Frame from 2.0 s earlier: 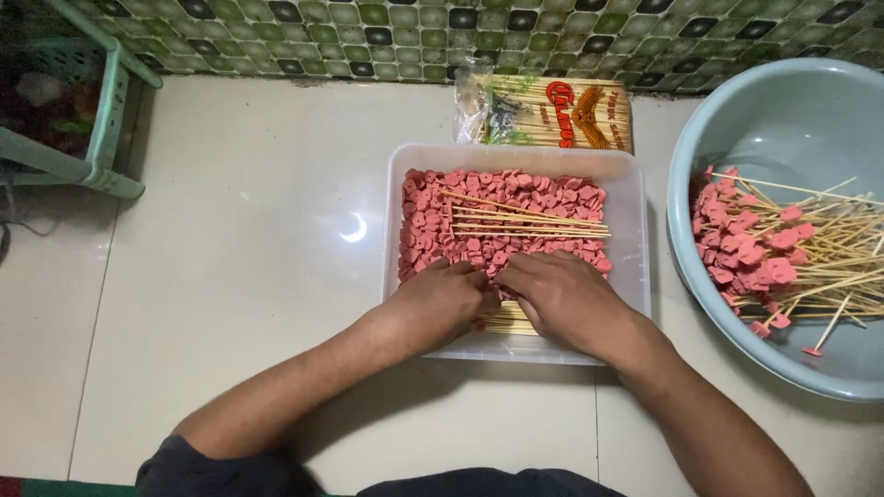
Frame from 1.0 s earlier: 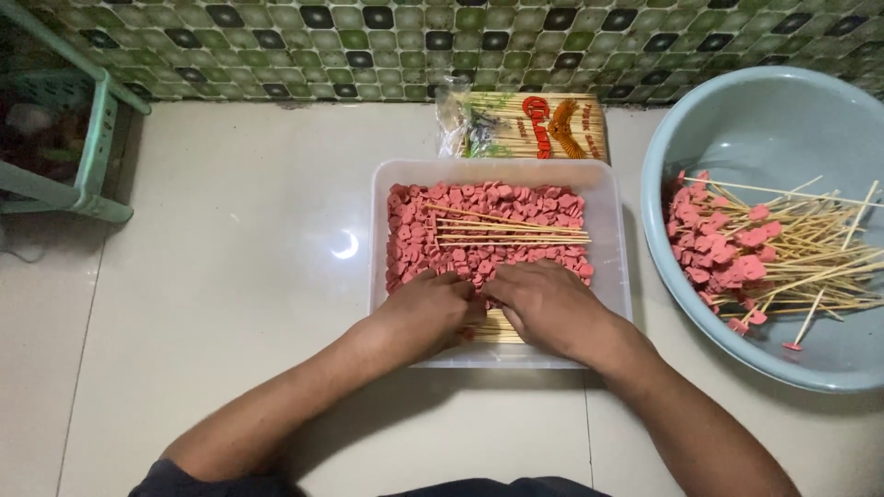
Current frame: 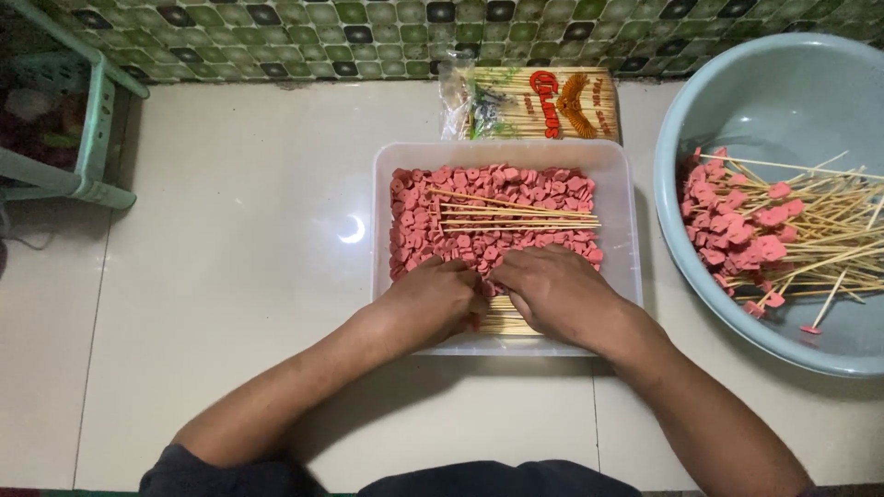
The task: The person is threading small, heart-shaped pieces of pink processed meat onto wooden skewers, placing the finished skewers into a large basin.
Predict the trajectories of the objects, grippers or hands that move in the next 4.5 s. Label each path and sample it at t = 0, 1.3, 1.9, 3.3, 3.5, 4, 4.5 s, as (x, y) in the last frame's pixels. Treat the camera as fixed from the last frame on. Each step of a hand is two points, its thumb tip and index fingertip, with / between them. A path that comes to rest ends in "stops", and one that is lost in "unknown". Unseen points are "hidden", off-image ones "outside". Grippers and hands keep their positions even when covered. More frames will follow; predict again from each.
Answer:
pink meat piece: hidden hidden (469, 231) (445, 190) (450, 196) (461, 217) (455, 236)
left hand: (471, 327)/(471, 307) (462, 257)/(468, 236) (466, 239)/(471, 221) (447, 205)/(449, 183) (451, 208)/(448, 189) (459, 223)/(465, 205) (437, 243)/(442, 231)
right hand: (513, 290)/(509, 292) (514, 307)/(518, 304) (510, 302)/(513, 301) (512, 240)/(497, 228) (515, 236)/(500, 224) (513, 239)/(498, 228) (509, 245)/(500, 239)

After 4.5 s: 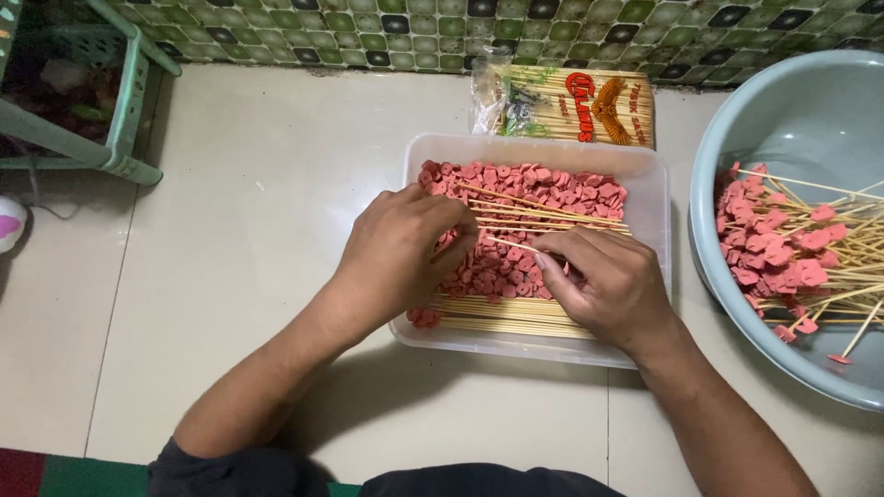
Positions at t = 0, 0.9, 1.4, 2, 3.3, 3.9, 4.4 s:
wooden skewer: (566, 258) (545, 225) (547, 226) stops
left hand: (462, 243)/(469, 231) (445, 215)/(447, 209) (447, 218)/(448, 208) (448, 218)/(452, 208) (448, 226)/(450, 220) stops
right hand: (538, 251)/(529, 245) (544, 227)/(530, 220) (542, 227)/(533, 222) (543, 229)/(532, 224) (535, 236)/(529, 225) (526, 249)/(526, 243) (528, 257)/(527, 251)

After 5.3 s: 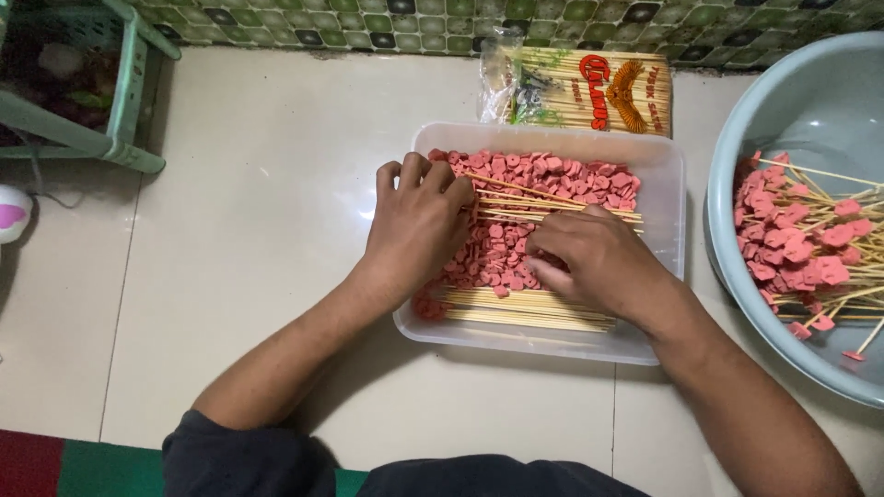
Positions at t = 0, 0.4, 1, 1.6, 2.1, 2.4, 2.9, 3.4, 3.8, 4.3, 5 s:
left hand: (453, 219)/(459, 207) (470, 264)/(480, 252) (468, 293)/(473, 281) (474, 286)/(478, 279) (470, 285)/(481, 278) (469, 286)/(479, 278) (469, 287)/(479, 278) (470, 292)/(478, 280) (472, 290)/(480, 281) (472, 293)/(478, 278) (470, 279)/(475, 277)
right hand: (531, 265)/(528, 253) (528, 279)/(533, 265) (528, 277)/(533, 266) (527, 278)/(530, 268) (529, 277)/(531, 270) (529, 277)/(530, 270) (527, 278)/(530, 270) (528, 277)/(533, 270) (529, 277)/(533, 268) (531, 277)/(532, 265) (527, 282)/(532, 273)

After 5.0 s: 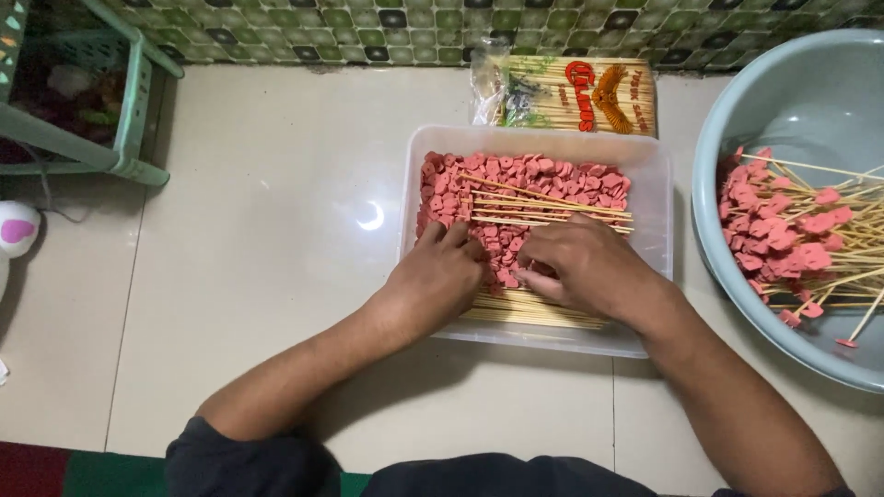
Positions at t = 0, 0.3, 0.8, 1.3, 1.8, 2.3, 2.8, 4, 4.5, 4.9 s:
wooden skewer: hidden hidden (592, 256) (606, 259) (616, 267) (614, 265) (604, 258) (606, 259) (571, 231) (553, 225)
pink meat piece: hidden hidden hidden hidden hidden hidden (491, 237) (502, 248) (464, 222) (465, 221)
left hand: (468, 280)/(473, 278) (469, 279)/(470, 282) (487, 265)/(482, 252) (481, 256)/(483, 239) (477, 256)/(485, 246) (485, 258)/(489, 244) (489, 245)/(482, 234) (488, 255)/(494, 244) (444, 228)/(450, 220) (446, 204)/(450, 205)
right hand: (523, 280)/(527, 272) (530, 276)/(531, 264) (518, 278)/(513, 265) (522, 257)/(510, 247) (537, 267)/(523, 256) (536, 258)/(523, 247) (537, 248)/(526, 240) (529, 253)/(517, 245) (544, 236)/(535, 228) (538, 213)/(534, 206)

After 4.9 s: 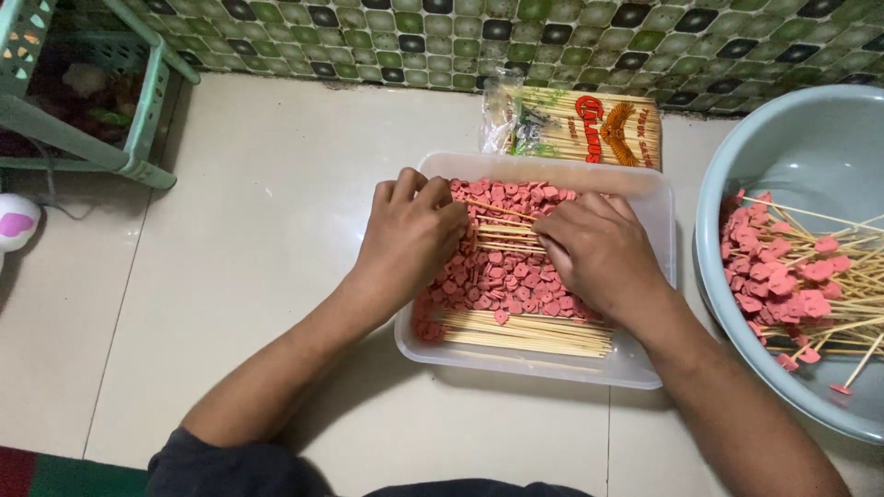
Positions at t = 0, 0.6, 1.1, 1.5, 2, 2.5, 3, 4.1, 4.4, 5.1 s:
left hand: (453, 225)/(456, 227) (448, 231)/(452, 222) (484, 303)/(491, 302) (475, 311)/(484, 301) (471, 304)/(480, 304) (478, 307)/(487, 303) (473, 312)/(484, 313) (487, 312)/(489, 308) (484, 312)/(489, 308) (513, 301)/(509, 285)
right hand: (543, 240)/(540, 233) (542, 244)/(539, 232) (525, 313)/(525, 304) (522, 344)/(526, 328) (523, 332)/(527, 324) (523, 332)/(527, 323) (529, 331)/(540, 330) (528, 332)/(532, 326) (528, 332)/(534, 327) (541, 321)/(542, 316)

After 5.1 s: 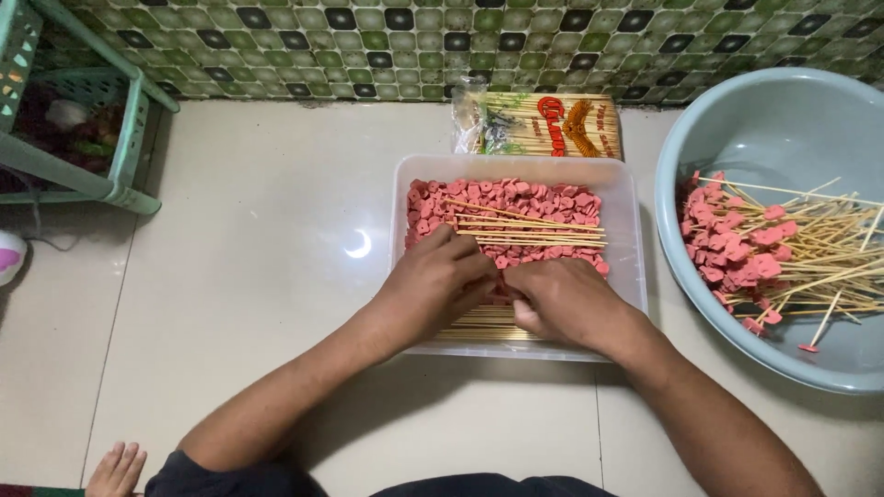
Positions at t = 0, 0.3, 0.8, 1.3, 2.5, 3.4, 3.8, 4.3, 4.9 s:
wooden skewer: hidden (567, 277) (539, 250) (537, 247) (545, 242) (542, 246) (542, 249) (535, 245) (530, 214)
pink meat piece: hidden (497, 255) (462, 209) (459, 202) (470, 211) (468, 220) (469, 227) (455, 233) (444, 217)
left hand: (493, 291)/(488, 276) (489, 265)/(491, 256) (458, 214)/(460, 208) (450, 209)/(452, 202) (467, 220)/(462, 210) (459, 226)/(463, 214) (460, 229)/(466, 217) (436, 239)/(449, 231) (426, 235)/(427, 229)
right hand: (522, 309)/(523, 305) (524, 284)/(509, 272) (531, 252)/(521, 244) (531, 247)/(524, 241) (529, 240)/(514, 230) (529, 243)/(512, 238) (528, 245)/(509, 238) (528, 249)/(514, 241) (528, 232)/(514, 223)

